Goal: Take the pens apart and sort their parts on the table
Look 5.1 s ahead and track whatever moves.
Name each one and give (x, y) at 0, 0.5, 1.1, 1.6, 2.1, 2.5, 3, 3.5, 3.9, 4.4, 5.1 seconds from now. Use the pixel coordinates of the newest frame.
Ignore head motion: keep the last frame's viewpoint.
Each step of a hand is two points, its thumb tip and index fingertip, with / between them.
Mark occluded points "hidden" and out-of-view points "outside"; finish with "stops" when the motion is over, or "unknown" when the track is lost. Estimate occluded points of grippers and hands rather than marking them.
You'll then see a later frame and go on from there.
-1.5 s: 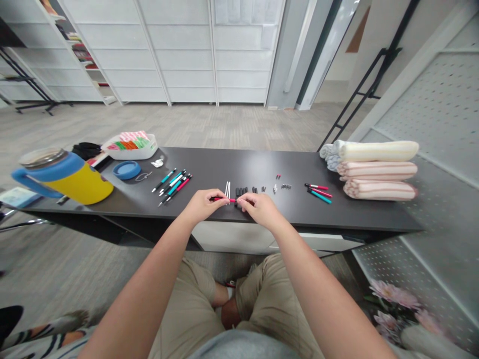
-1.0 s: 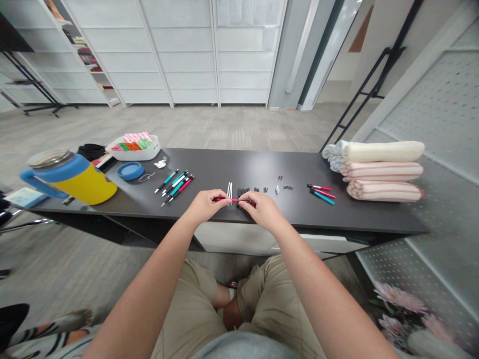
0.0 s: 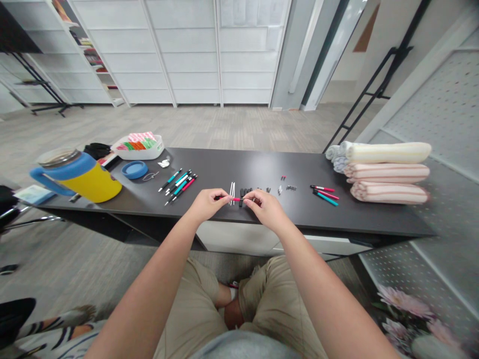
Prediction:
red pen barrel: (232, 199) (232, 198) (223, 188) (223, 182) (219, 180) stops
black pen grip: (243, 199) (244, 198) (252, 190) (246, 196) (253, 189) (259, 193) (255, 196) stops
left hand: (232, 198)/(230, 202) (231, 197)/(227, 201) (221, 187)/(219, 192) (230, 196)/(232, 195) (227, 193)/(227, 197) (223, 191)/(224, 193) stops
right hand: (245, 201)/(244, 202) (248, 199)/(246, 199) (255, 191)/(255, 193) (248, 198)/(247, 198) (256, 191)/(255, 191) (262, 191)/(263, 191) (258, 197)/(255, 195) (257, 198)/(253, 194) (261, 199)/(255, 200) (260, 199)/(252, 198) (260, 200)/(253, 193)

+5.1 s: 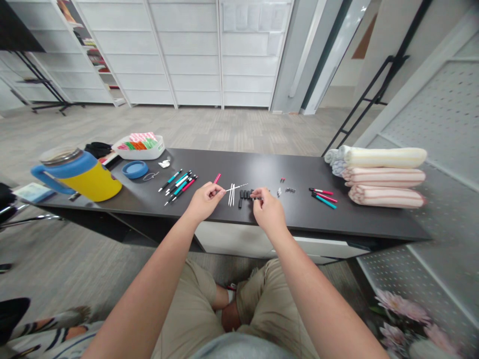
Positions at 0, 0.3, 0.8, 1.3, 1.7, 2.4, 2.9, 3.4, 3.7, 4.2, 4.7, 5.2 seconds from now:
white ink refill: (236, 187) (236, 187) (235, 187) (236, 186) (236, 186) (241, 198) (239, 192) stops
right hand: (259, 202)/(253, 195) (265, 199)/(261, 192) (259, 199)/(254, 190) (258, 199)/(252, 193) (258, 200)/(254, 193) (253, 198)/(252, 202) (273, 199)/(271, 199) (273, 198)/(272, 193) (275, 203)/(269, 201) (274, 201)/(270, 200) (272, 201)/(268, 196) (269, 202)/(267, 192)

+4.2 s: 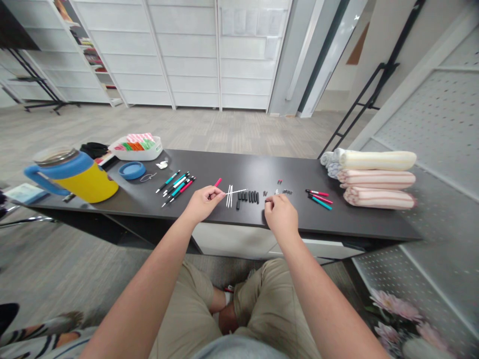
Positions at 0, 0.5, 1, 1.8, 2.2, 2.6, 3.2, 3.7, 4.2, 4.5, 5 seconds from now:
red pen barrel: (218, 183) (218, 183) (218, 183) (218, 183) (218, 183) (218, 183) (218, 183) (225, 189) (209, 179) (212, 180) (215, 181)
white ink refill: (237, 191) (237, 192) (237, 192) (237, 192) (237, 191) (237, 191) (237, 191) (242, 204) (235, 200) (226, 198) (226, 194)
left hand: (223, 195)/(222, 199) (223, 194)/(222, 199) (224, 195)/(222, 199) (223, 195)/(222, 199) (224, 195)/(222, 199) (224, 195)/(222, 199) (224, 195)/(222, 199) (230, 202)/(227, 205) (218, 190)/(220, 187) (220, 193)/(223, 191) (218, 192)/(224, 192)
right hand: (271, 203)/(267, 202) (269, 203)/(265, 197) (267, 203)/(264, 194) (264, 205)/(260, 194) (264, 204)/(261, 193) (264, 203)/(260, 194) (263, 203)/(262, 194) (256, 208)/(252, 206) (246, 209)/(245, 209) (229, 204)/(232, 205) (226, 204)/(228, 204)

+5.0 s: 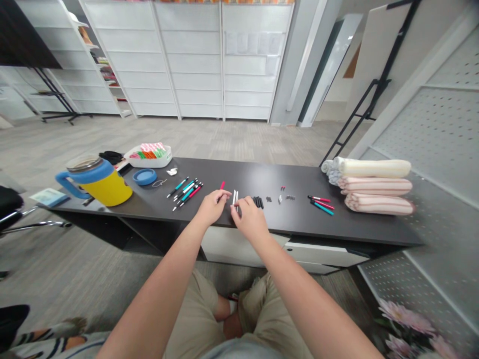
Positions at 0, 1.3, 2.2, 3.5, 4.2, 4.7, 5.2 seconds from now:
red pen barrel: (222, 186) (233, 199) (230, 199) (226, 195) stops
left hand: (225, 197)/(231, 197) (230, 200)/(229, 197) (225, 193)/(225, 192) (222, 189)/(221, 190) stops
right hand: (233, 207)/(235, 208) (240, 203)/(239, 207) (236, 209)/(236, 210) (289, 199)/(289, 200) (284, 197)/(285, 199) (275, 194)/(276, 196) (289, 193)/(288, 197)

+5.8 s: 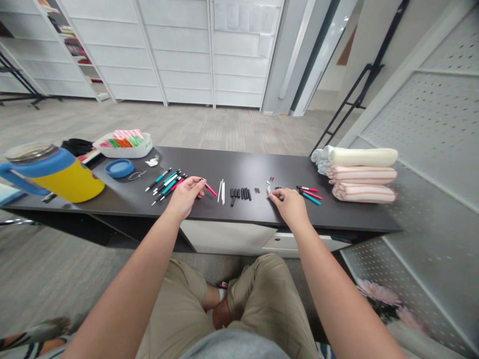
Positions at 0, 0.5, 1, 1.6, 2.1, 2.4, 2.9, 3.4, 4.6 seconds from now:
red pen barrel: (210, 189) (210, 190) (210, 189) (209, 187) (210, 189) (209, 188) (210, 187) (213, 192) (312, 200)
right hand: (271, 196)/(271, 197) (278, 191)/(277, 194) (271, 181)/(270, 181) (268, 177)/(266, 177) (265, 186)/(261, 187) (266, 188)/(261, 189) (255, 185)/(254, 185) (216, 199)/(216, 200) (313, 203)/(315, 201)

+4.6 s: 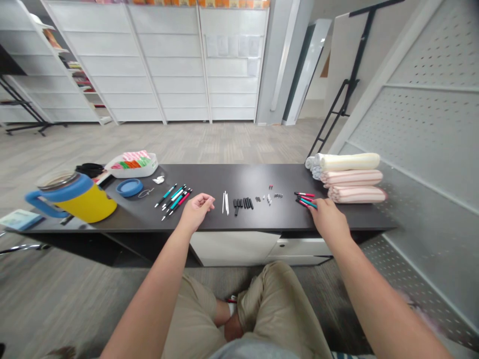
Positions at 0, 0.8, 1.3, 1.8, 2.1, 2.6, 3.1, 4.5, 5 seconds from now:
teal pen: (175, 203) hidden hidden (239, 209) stops
left hand: (213, 199)/(213, 202) (183, 203)/(178, 199) (182, 202)/(179, 199) (231, 212)/(235, 209) (234, 211)/(233, 208) (231, 207)/(229, 212) (226, 200)/(223, 207) (229, 206)/(227, 202) (232, 209)/(230, 213)
right hand: (310, 207)/(312, 205) (258, 204)/(257, 210) (257, 204)/(258, 211) (248, 212)/(248, 214) (250, 209)/(254, 217) (253, 206)/(258, 216) stops

